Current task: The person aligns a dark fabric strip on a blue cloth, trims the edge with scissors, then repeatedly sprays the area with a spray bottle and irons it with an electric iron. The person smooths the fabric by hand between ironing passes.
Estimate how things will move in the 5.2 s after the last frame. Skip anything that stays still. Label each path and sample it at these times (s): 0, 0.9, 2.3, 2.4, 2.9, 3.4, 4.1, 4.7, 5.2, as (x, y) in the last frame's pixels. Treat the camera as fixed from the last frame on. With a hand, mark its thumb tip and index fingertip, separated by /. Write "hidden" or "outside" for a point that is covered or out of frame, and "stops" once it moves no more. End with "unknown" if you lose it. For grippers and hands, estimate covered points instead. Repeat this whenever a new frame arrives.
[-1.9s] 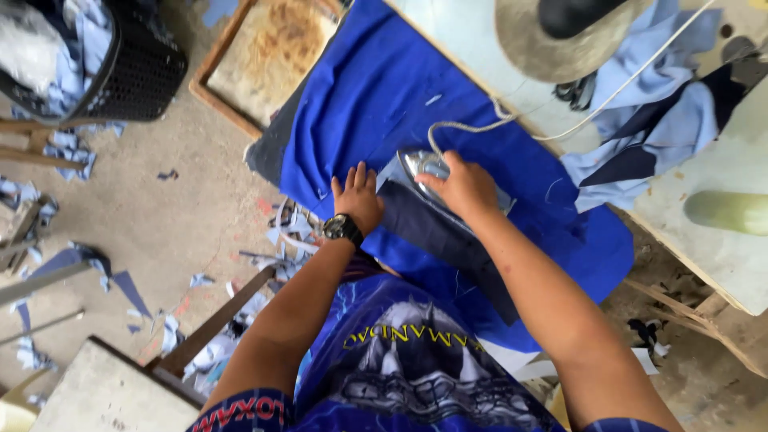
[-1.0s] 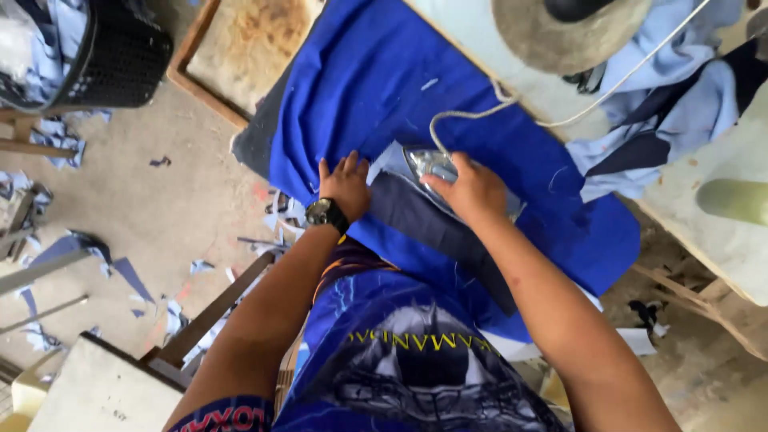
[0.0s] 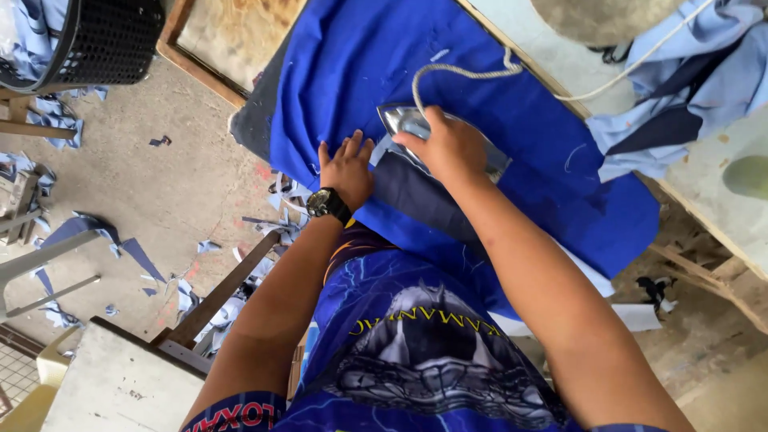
electric iron: (437, 140) (598, 251) (446, 143) (427, 125) (213, 53) stops
light blue fabric piece with dark strip: (430, 199) (430, 199) (430, 199) (430, 199) (430, 199) (430, 199) (477, 226) (491, 228) (515, 203)
left hand: (365, 170)/(370, 142) (439, 189)/(443, 152) (300, 203)/(291, 185) (279, 216)/(269, 206) (210, 269)/(214, 255) (216, 192)/(213, 182) (368, 200)/(361, 186) (394, 195)/(395, 193) (469, 117)/(469, 86)
right hand: (394, 140)/(433, 122) (583, 270)/(611, 249) (400, 144)/(436, 125) (383, 120)/(420, 98) outside (224, 57)/(249, 58) (521, 307)/(517, 313) (553, 293)/(548, 293) (627, 226)/(628, 222)

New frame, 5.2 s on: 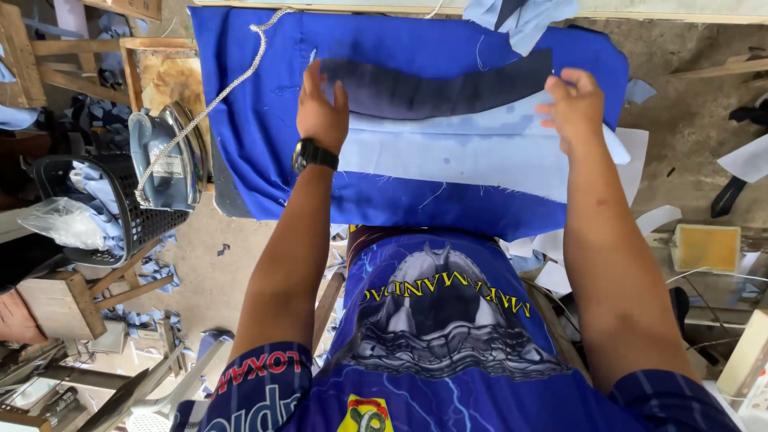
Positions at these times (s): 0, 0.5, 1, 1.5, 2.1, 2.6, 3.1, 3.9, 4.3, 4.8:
light blue fabric piece with dark strip: (454, 126) (454, 130) (454, 151) (452, 153) (451, 148) stops
spray bottle with green nozzle: hidden hidden hidden hidden hidden hidden (560, 95) (356, 268) (358, 280) (385, 252)
left hand: (337, 85)/(319, 62) (330, 163)/(321, 164) (332, 196)/(323, 195) (380, 182)/(375, 163) (385, 183)/(367, 144) (417, 191)/(424, 167) (431, 217)/(434, 208) (294, 302)/(289, 302) (302, 218)/(296, 207) (331, 152)/(326, 148)
right hand: (552, 77)/(559, 73) (558, 191)/(563, 195) (566, 216)/(572, 212) (474, 180)/(485, 156) (468, 183)/(495, 140) unknown

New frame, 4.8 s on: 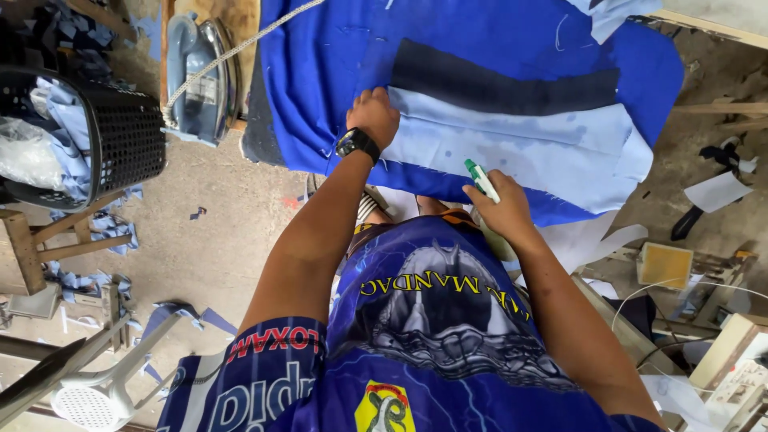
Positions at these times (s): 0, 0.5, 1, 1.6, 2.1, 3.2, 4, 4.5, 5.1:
light blue fabric piece with dark strip: (510, 125) (510, 126) (504, 130) (509, 133) (504, 133) (509, 136) (509, 136) (506, 151) (502, 165)
spray bottle with green nozzle: (490, 204) (511, 206) (550, 218) (563, 221) (565, 219) (636, 157) outside hidden hidden
left hand: (390, 109)/(383, 105) (384, 112)/(382, 109) (382, 116)/(377, 116) (384, 113)/(382, 112) (381, 111)/(379, 109) (257, 64)/(230, 40) (428, 79)/(421, 31) (428, 118)/(432, 109) (432, 153)/(433, 147)
right hand: (467, 187)/(480, 185) (493, 187)/(506, 188) (536, 191)/(550, 198) (552, 191)/(564, 193) (564, 182)/(574, 189) (732, 134)/(685, 144) outside (620, 128)/(629, 129) (592, 178)/(597, 175)

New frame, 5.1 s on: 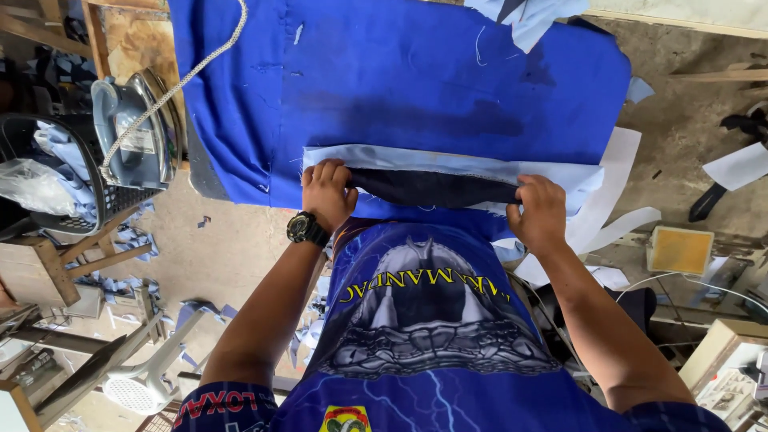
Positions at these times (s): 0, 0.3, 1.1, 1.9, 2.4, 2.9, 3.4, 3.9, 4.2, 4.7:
electric iron: (134, 132) (134, 132) (134, 132) (134, 132) (134, 132) (134, 132) (142, 132) (160, 139) (347, 139) (462, 204)
light blue fabric piece with dark strip: (442, 181) (440, 181) (452, 145) (428, 147) stops
left hand: (350, 186)/(348, 182) (347, 190)/(340, 184) (347, 86)/(349, 82) (383, 202)/(367, 166) (398, 182)/(381, 145) (336, 153)/(304, 119) (139, 131)/(111, 117) (148, 129)/(150, 135) (359, 197)/(357, 167) (384, 187)/(363, 169)
right hand: (517, 200)/(518, 199) (512, 211)/(515, 208) (544, 114)/(546, 107) (466, 220)/(474, 189) (449, 194)/(466, 157) (454, 198)/(468, 171) (438, 242)/(447, 248) (290, 201)/(294, 175) (343, 152)/(371, 124) (443, 217)/(462, 186)

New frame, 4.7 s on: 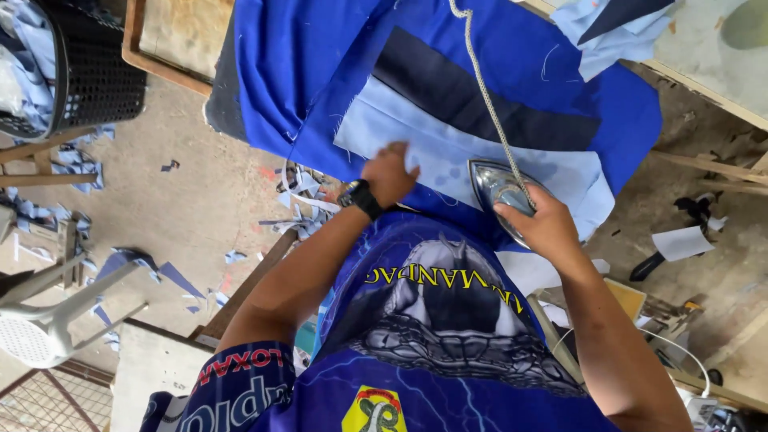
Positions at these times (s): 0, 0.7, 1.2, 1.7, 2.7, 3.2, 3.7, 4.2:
electric iron: (506, 200) (597, 148) (515, 195) (463, 176) (513, 197) (469, 174) (455, 162) (428, 144)
light blue fabric piece with dark strip: (472, 134) (472, 134) (472, 134) (472, 134) (457, 127) (458, 126) (452, 118) (456, 110)
left hand: (422, 168)/(404, 145) (359, 82)/(339, 51) (390, 142)/(383, 122) (379, 116)/(358, 88) (363, 106)/(359, 102) (366, 103)/(359, 108) (366, 100)/(367, 97) (361, 99)/(363, 95)
right hand: (492, 207)/(512, 184) (618, 145)/(624, 136) (507, 196)/(521, 178) (452, 181)/(464, 163) (514, 184)/(520, 157) (453, 173)/(473, 169) (438, 165)/(465, 154) (410, 145)/(441, 131)

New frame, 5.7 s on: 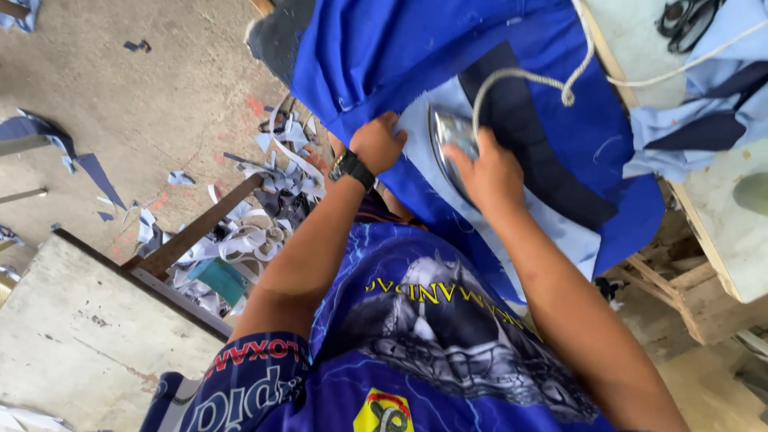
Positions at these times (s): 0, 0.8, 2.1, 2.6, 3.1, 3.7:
electric iron: (460, 151) (485, 130) (560, 285) (557, 273) (553, 258) (542, 245)
light blue fabric piece with dark strip: (518, 162) (495, 206) (548, 193) (550, 194) (548, 188) (543, 183)
left hand: (404, 132)/(397, 125) (410, 121)/(395, 113) (425, 96)/(417, 106) (427, 99)/(416, 104) (426, 94)/(418, 103) (426, 93)/(419, 100)
right hand: (444, 147)/(477, 145) (481, 104)/(506, 121) (561, 286)/(570, 273) (552, 275)/(560, 263) (546, 261)/(557, 249) (531, 249)/(549, 239)

